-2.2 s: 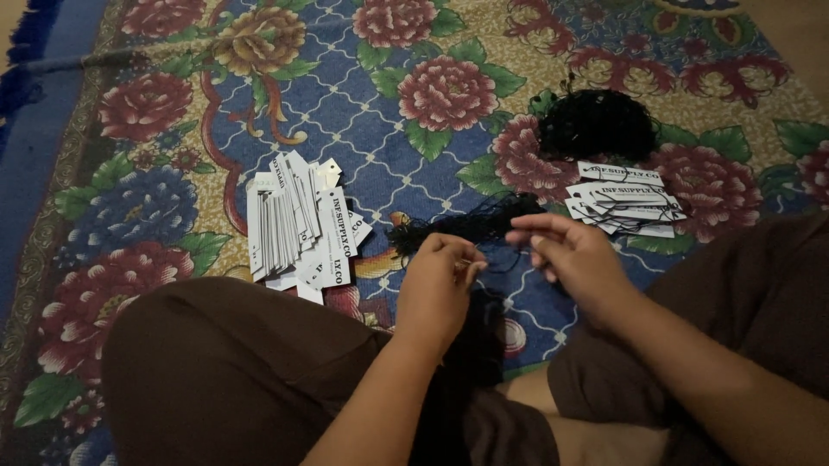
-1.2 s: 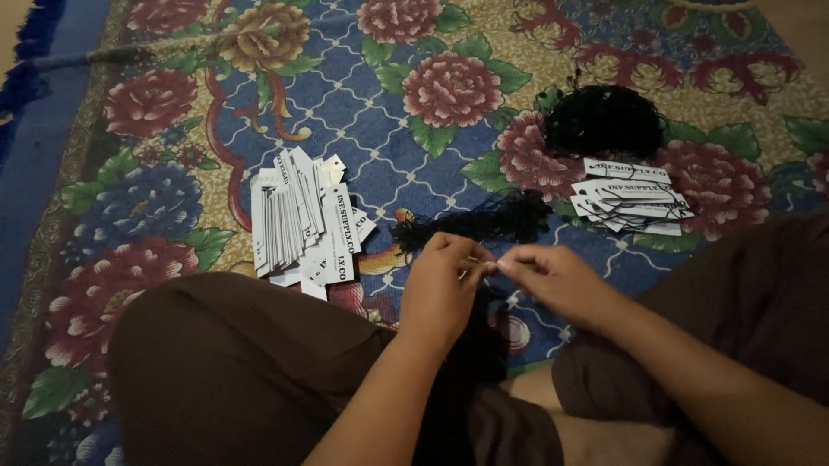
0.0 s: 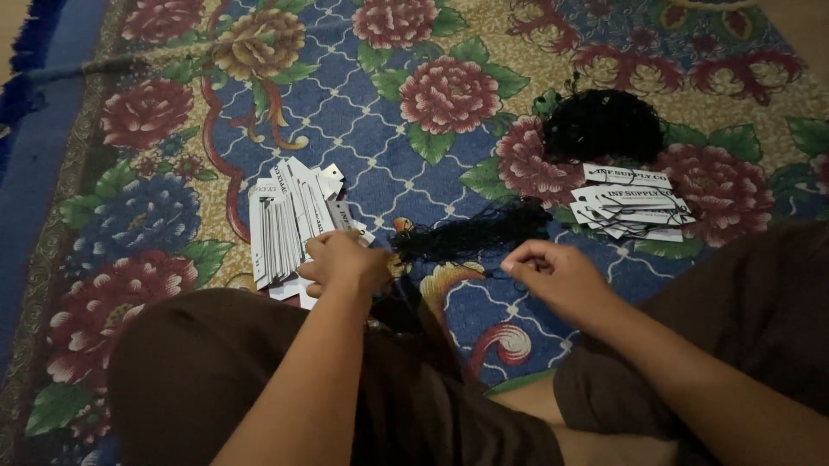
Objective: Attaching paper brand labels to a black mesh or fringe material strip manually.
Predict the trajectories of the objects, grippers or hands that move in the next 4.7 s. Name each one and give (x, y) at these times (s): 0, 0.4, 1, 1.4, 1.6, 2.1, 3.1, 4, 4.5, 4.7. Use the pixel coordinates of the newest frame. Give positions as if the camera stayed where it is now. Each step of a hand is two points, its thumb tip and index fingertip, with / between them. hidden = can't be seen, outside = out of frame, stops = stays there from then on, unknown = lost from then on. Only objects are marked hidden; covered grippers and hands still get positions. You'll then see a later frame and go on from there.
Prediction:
white paper brand label: (339, 223) (414, 235) (505, 321) (521, 317) (516, 316) (500, 324) (490, 331) (503, 266) (540, 250) (542, 246)
thin black tag string: (499, 272) (498, 269) (486, 268) (486, 268) (485, 268) (495, 268) (498, 272) (455, 231) (512, 254) (516, 256)
left hand: (378, 258)/(363, 244) (410, 244)/(410, 227) (498, 280)/(486, 269) (494, 278)/(486, 278) (493, 274)/(486, 271) (486, 274)/(484, 271) (493, 279)/(482, 274) (360, 221)/(370, 218) (496, 293)/(503, 296) (496, 291)/(502, 294)
right hand: (511, 269)/(504, 267) (510, 266)/(504, 263) (503, 275)/(493, 275) (508, 274)/(496, 275) (508, 274)/(496, 274) (508, 276)/(492, 273) (507, 273)/(491, 277) (538, 230)/(530, 228) (561, 219)/(548, 212) (565, 215)/(549, 207)

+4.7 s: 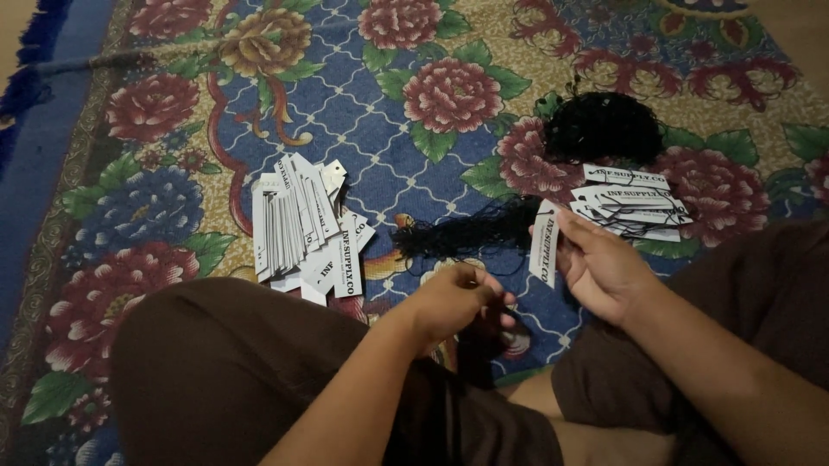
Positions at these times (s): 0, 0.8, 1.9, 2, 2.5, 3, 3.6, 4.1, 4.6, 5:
white paper brand label: (545, 243) (518, 285) (473, 263) (471, 263) (464, 247) (476, 233) (602, 201) (627, 187) stops
thin black tag string: (518, 255) (507, 250) (492, 275) (493, 275) (493, 280) (494, 268) (596, 218) (621, 205) hidden hidden
left hand: (499, 289)/(505, 291) (503, 268)/(491, 263) (457, 249)/(457, 250) (456, 248)/(455, 250) (440, 239)/(439, 242) (452, 235)/(452, 240) (464, 246)/(465, 251) (459, 248)/(458, 249) (445, 262)/(443, 256) (465, 302)/(475, 282)
right hand: (567, 215)/(551, 207) (529, 240)/(513, 233) (499, 284)/(493, 277) (499, 283)/(494, 280) (504, 276)/(505, 269) (529, 242)/(523, 238) (649, 196)/(637, 196) (669, 200)/(672, 191) (619, 210)/(620, 183) (508, 302)/(502, 280)

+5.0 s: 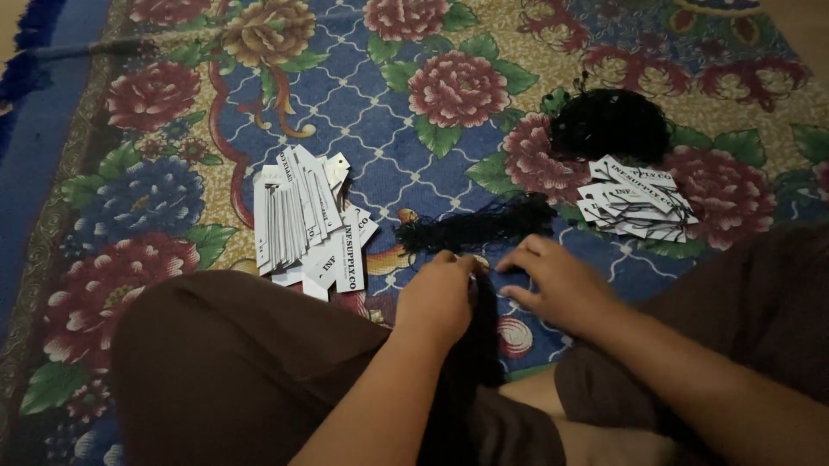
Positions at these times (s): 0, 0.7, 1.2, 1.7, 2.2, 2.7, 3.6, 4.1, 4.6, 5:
white paper brand label: (348, 250) (348, 250) (348, 250) (348, 250) (348, 250) (348, 250) (348, 250) (352, 234) (347, 248) (335, 260)
thin black tag string: hidden (494, 267) (481, 237) (461, 230) (495, 262) (500, 262) (504, 261) (511, 264) stops
left hand: (468, 295)/(478, 276) (461, 284)/(471, 267) (423, 227)/(419, 230) (398, 217)/(390, 222) (490, 272)/(496, 266) (491, 266)/(499, 258) (475, 246)/(478, 240) (394, 247)/(373, 246) (398, 249)/(378, 246) (374, 260)/(368, 259)
right hand: (511, 296)/(506, 274) (511, 279)/(513, 275) (529, 243)/(533, 238) (525, 245)/(525, 239) (512, 267)/(500, 244) (512, 266)/(511, 259) stops

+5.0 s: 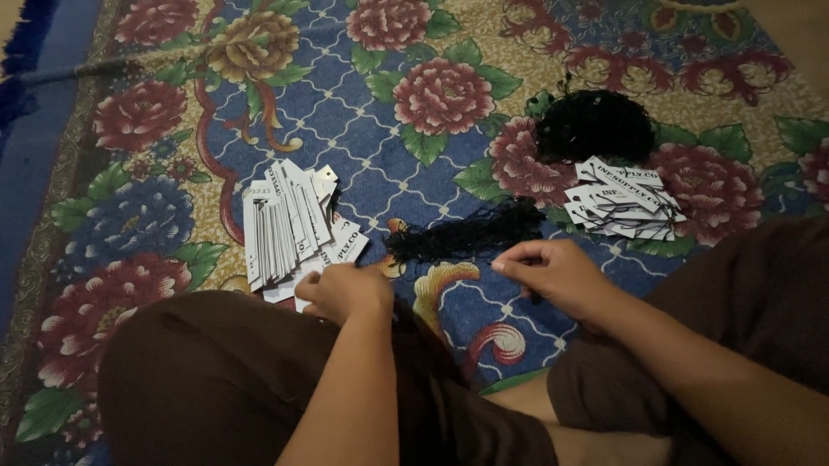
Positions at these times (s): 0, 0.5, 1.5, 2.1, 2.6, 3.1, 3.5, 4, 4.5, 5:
white paper brand label: (324, 274) (371, 250) (497, 306) (491, 317) (490, 321) (496, 278) (525, 244) (504, 269) (496, 282) (513, 293)
thin black tag string: (499, 268) (496, 265) (491, 259) (488, 262) (494, 258) (458, 245) (456, 229) (473, 249) (474, 253) (479, 256)
left hand: (364, 272)/(358, 271) (383, 261)/(393, 238) (483, 265)/(487, 261) (485, 270)/(483, 256) (480, 266)/(483, 261) (438, 244)/(450, 245) (370, 237)/(370, 237) (484, 276)/(482, 276) (471, 245)/(485, 261) (482, 240)/(488, 245)
right hand: (501, 271)/(497, 265) (501, 267)/(496, 263) (501, 259)/(492, 262) (503, 266)/(493, 265) (510, 253)/(494, 255) (507, 264)/(500, 263) (537, 225)/(531, 225) (517, 249)/(504, 246) (515, 237)/(486, 235) (524, 250)/(496, 262)

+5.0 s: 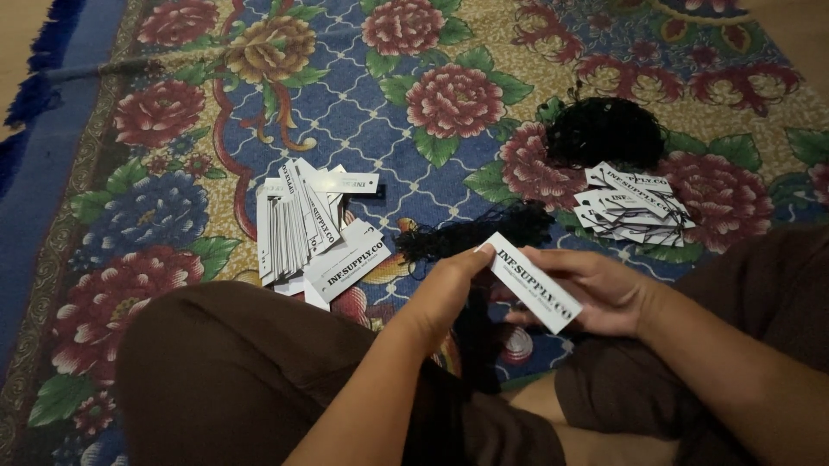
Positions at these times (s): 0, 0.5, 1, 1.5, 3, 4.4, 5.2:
white paper brand label: (531, 282) (502, 250) (461, 245) (470, 244) (503, 232) (527, 259) (515, 238)
thin black tag string: (490, 256) (500, 239) (492, 243) (514, 230) (511, 250) (525, 270) (487, 265)
left hand: (494, 240)/(498, 246) (483, 240)/(484, 249) (431, 243)/(439, 250) (437, 235)/(439, 238) (471, 243)/(470, 246) (492, 268)/(494, 266) (485, 252)/(484, 252)
right hand: (534, 252)/(506, 264) (550, 224)/(523, 213) (533, 244)/(520, 235) (551, 223)/(541, 215) (549, 235)/(547, 229) (581, 206)/(576, 202) (523, 233)/(491, 293)

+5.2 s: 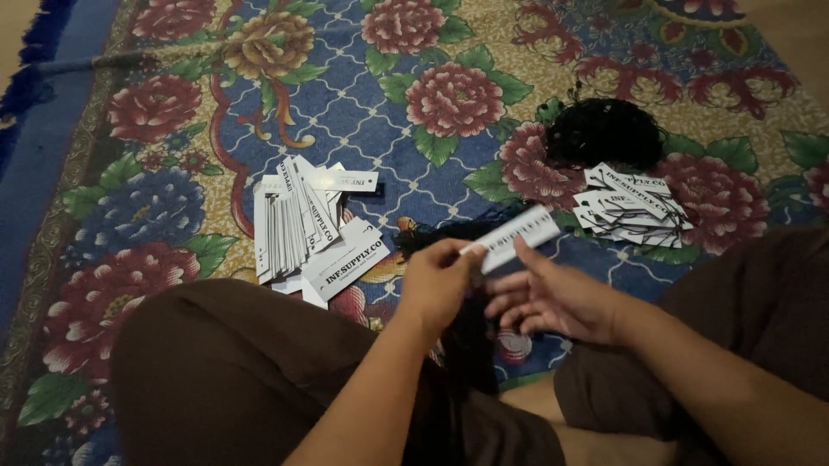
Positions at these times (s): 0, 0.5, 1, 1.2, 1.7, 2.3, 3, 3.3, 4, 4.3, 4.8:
white paper brand label: (510, 238) (516, 255) (594, 212) (616, 201) (622, 199) stops
thin black tag string: (482, 265) (492, 267) (571, 227) (591, 219) (603, 212) hidden hidden hidden hidden hidden hidden
thin black tag string: hidden hidden hidden hidden hidden hidden (508, 254) (506, 254) (502, 254) (497, 245) (469, 243)
left hand: (480, 252)/(479, 252) (488, 269)/(485, 270) (468, 253)/(468, 245) (461, 255)/(465, 248) (456, 257)/(458, 252) (484, 305)/(484, 284) (479, 290)/(477, 259) (492, 297)/(501, 246) (475, 273)/(470, 268) (443, 257)/(440, 258) (397, 247)/(402, 256)
right hand: (518, 234)/(485, 293) (538, 237)/(535, 236) (635, 195)/(629, 208) (655, 197)/(651, 198) (654, 204)/(679, 215) (521, 272)/(521, 251) (541, 255)/(536, 246) (520, 269)/(516, 246) (531, 257)/(529, 244) (568, 239)/(568, 227) (558, 251)/(544, 246)

